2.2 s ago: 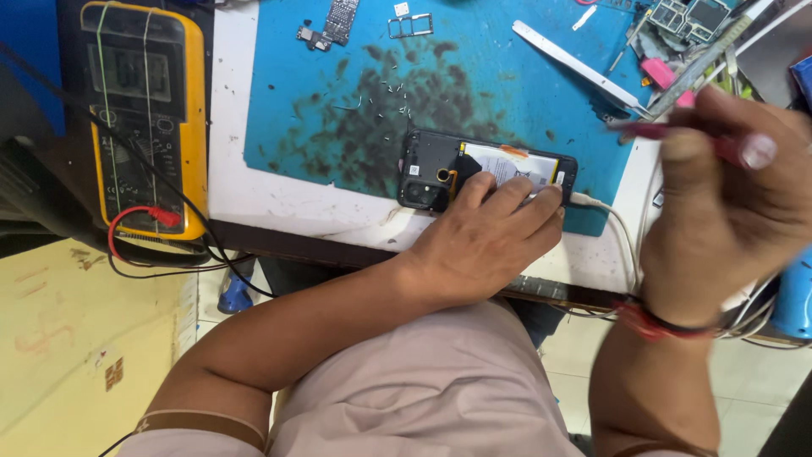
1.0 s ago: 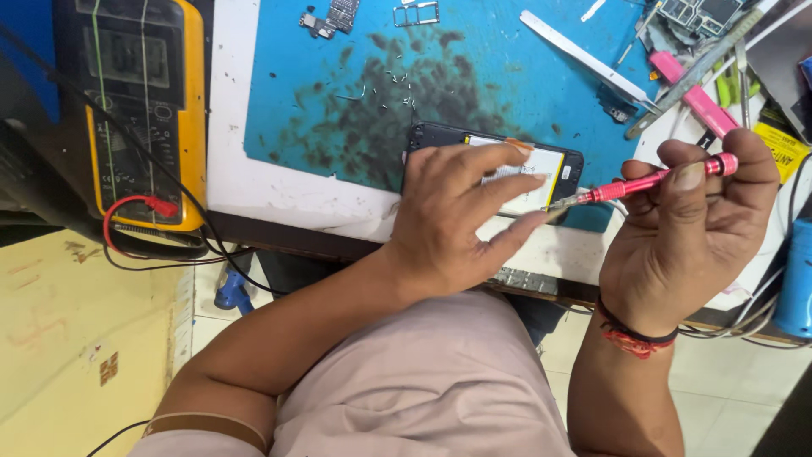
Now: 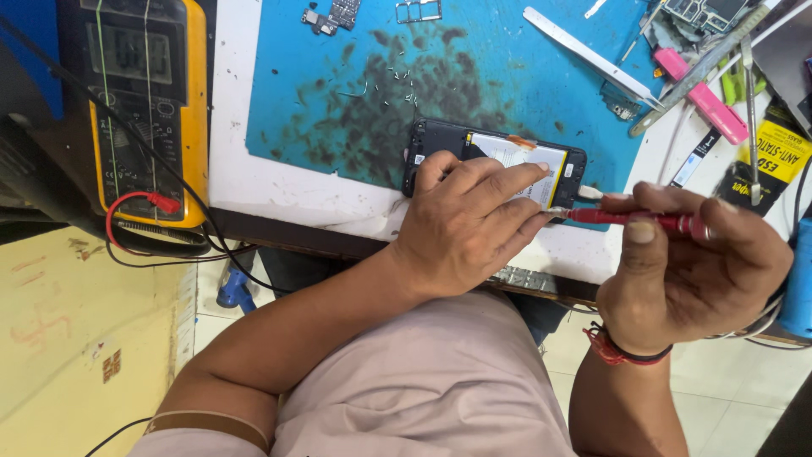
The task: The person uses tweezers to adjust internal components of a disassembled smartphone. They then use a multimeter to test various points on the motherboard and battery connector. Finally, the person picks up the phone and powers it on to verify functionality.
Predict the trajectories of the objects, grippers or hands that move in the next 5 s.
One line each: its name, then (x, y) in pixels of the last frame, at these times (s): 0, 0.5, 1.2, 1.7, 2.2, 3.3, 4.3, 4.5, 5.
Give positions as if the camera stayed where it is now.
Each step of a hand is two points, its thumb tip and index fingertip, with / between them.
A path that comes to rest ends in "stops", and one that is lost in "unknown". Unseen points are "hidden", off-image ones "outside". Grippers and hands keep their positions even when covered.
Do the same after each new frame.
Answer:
red precision screwdriver: (631, 220) (627, 222) (611, 238) (677, 204) (658, 173) (653, 177) (652, 172) (650, 166) (655, 175)
left hand: (540, 222)/(533, 204) (537, 223)/(531, 206) (536, 222)/(530, 208) (551, 238)/(550, 198) (551, 242)/(558, 201) (549, 233)/(560, 197) (543, 228)/(556, 198) stops
right hand: (651, 217)/(711, 218) (639, 220)/(699, 224) (600, 240)/(670, 231) (687, 219)/(758, 203) (673, 174)/(730, 159) (631, 179)/(668, 174) stops

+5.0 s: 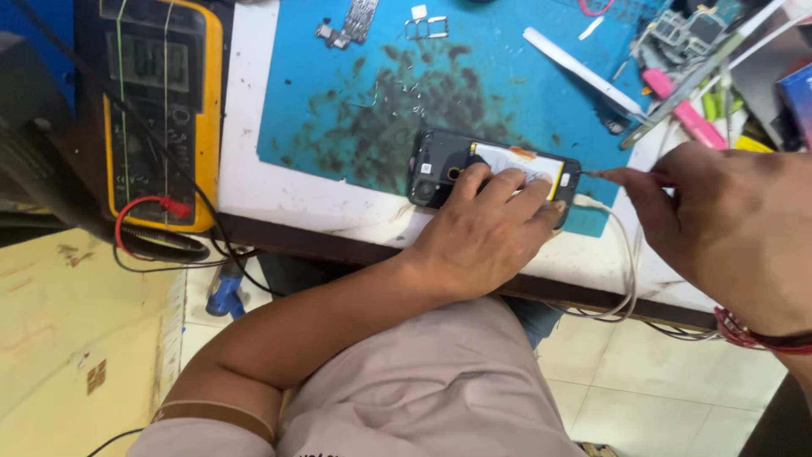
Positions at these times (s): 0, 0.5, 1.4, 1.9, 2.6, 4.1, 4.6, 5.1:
red precision screwdriver: (650, 179) (655, 176) (487, 97) (521, 115) (546, 153) (496, 178) (484, 180) (482, 182)
left hand: (542, 230)/(558, 202) (535, 234)/(554, 206) (495, 253)/(493, 233) (418, 163)/(394, 131) (451, 166)/(446, 154) (481, 207)/(459, 120) stops
right hand: (624, 178)/(659, 182) (625, 178)/(660, 183) (480, 108)/(517, 72) (523, 121)/(576, 77) (551, 158)/(607, 127) (496, 176)/(502, 149) (491, 199)/(526, 184) (488, 195)/(529, 190)

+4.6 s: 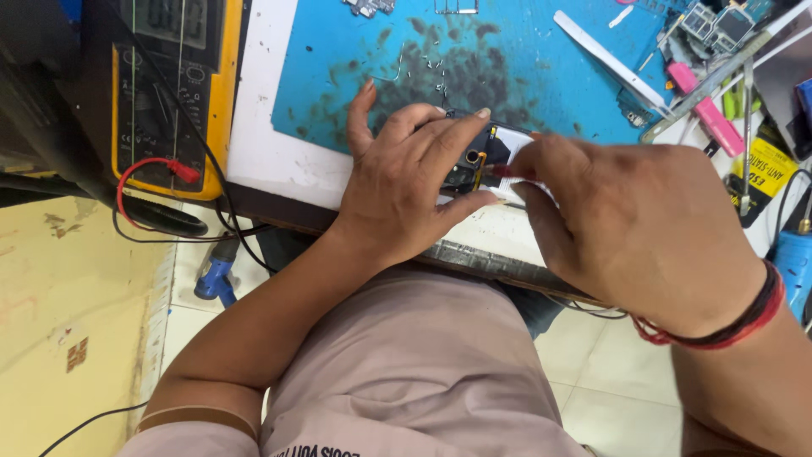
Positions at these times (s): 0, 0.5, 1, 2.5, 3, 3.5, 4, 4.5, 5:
red precision screwdriver: (510, 170) (506, 173) hidden (553, 182) (588, 191) (568, 186) (557, 183) (546, 138) (540, 132)
left hand: (497, 200)/(483, 113) (495, 198)/(480, 113) (493, 202)/(481, 118) (467, 179)/(464, 172) (484, 188)/(472, 172) (484, 190)/(473, 175) (489, 190)/(475, 162) (495, 199)/(473, 159) (494, 197)/(472, 162)
right hand: (515, 190)/(553, 177) (511, 186)/(553, 184) (507, 183)/(553, 182) (569, 190)/(581, 183) (598, 192)/(690, 174) (572, 192)/(642, 173) (557, 196)/(619, 173) (551, 148)/(593, 108) (530, 139)/(558, 126)

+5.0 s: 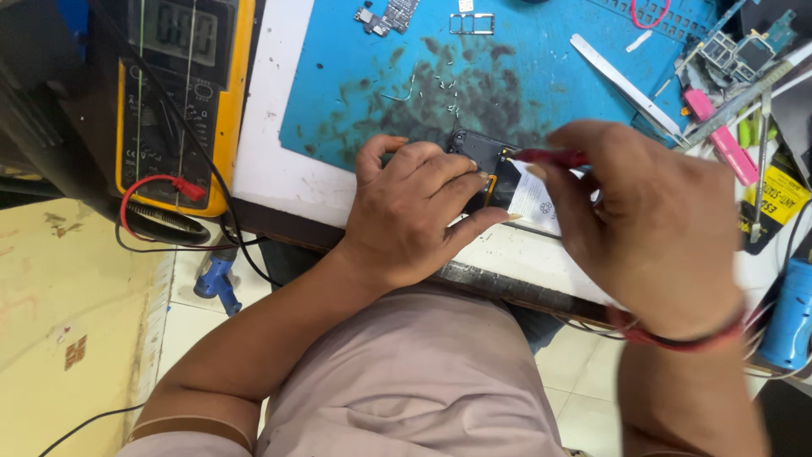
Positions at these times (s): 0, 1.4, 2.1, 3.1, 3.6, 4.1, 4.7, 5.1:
red precision screwdriver: (552, 157) hidden (611, 92) (551, 123) (546, 148) (536, 154) (542, 146) (515, 138)
left hand: (500, 217)/(479, 181) (497, 206)/(480, 182) (491, 197)/(478, 182) (457, 163)/(452, 143) (454, 159)/(452, 143) (452, 159)/(454, 141) (474, 183)/(459, 115) (490, 223)/(460, 76)
right hand: (542, 164)/(571, 153) (528, 155)/(578, 163) (562, 103)/(598, 86) (552, 123)/(624, 72) (534, 152)/(614, 120) (519, 158)/(593, 132) (535, 156)/(597, 121) (514, 141)/(546, 102)

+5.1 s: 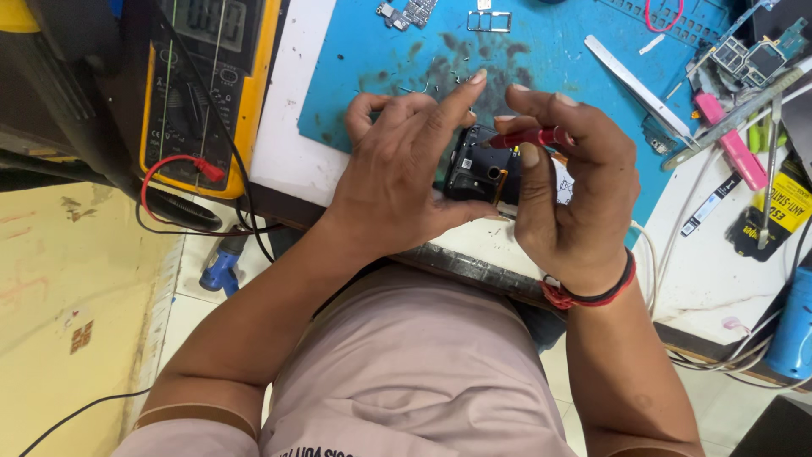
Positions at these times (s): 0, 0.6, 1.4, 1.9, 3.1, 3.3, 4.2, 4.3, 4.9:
red precision screwdriver: (527, 137) (497, 143) hidden hidden (542, 124) (549, 135) (543, 157) (539, 159) (523, 158)
left hand: (497, 223)/(475, 75) (494, 221)/(476, 79) (494, 219)/(476, 83) (489, 216)/(475, 88) (470, 157)/(452, 99) (463, 151)/(456, 128) (497, 228)/(501, 94) (495, 225)/(500, 91) (504, 218)/(505, 82)
right hand: (525, 141)/(559, 102) (492, 141)/(511, 112) (487, 147)/(531, 144) (492, 146)/(509, 134) (534, 126)/(587, 91) (546, 139)/(603, 106) (534, 161)/(570, 119) (530, 160)/(560, 122) (520, 160)/(535, 130)

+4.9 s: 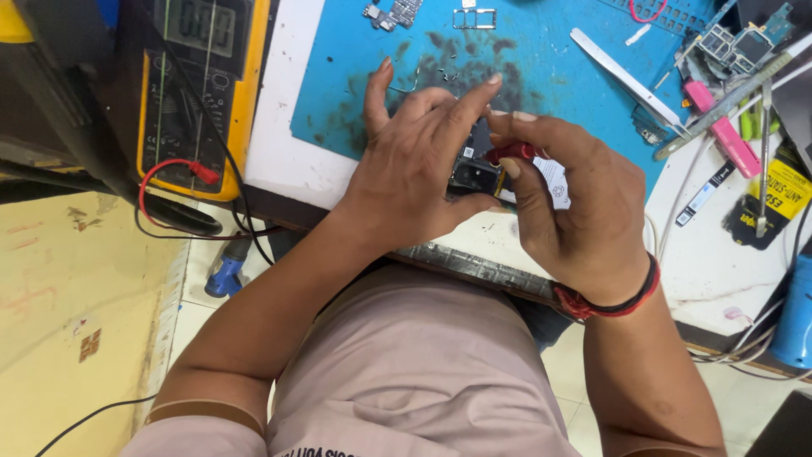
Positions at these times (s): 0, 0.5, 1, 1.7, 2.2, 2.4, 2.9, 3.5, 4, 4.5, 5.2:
red precision screwdriver: (510, 152) (503, 163) (507, 160) (513, 157) (559, 58) (552, 52) (562, 98) (560, 141) (525, 189) (520, 195) (500, 201)
left hand: (499, 214)/(492, 79) (502, 214)/(495, 88) (500, 211)/(491, 89) (503, 216)/(492, 91) (462, 148)/(424, 60) (459, 144)/(425, 64) (461, 141)/(447, 97) (480, 155)/(474, 141) (507, 213)/(499, 81) stops
right hand: (508, 155)/(520, 125) (506, 176)/(552, 172) (501, 156)/(552, 155) (504, 163)/(556, 163) (543, 71)/(572, 50) (526, 64)/(556, 33) (556, 101)/(613, 61) (544, 141)/(616, 86) (517, 198)/(547, 165) (493, 198)/(518, 179) (518, 229)/(547, 220)

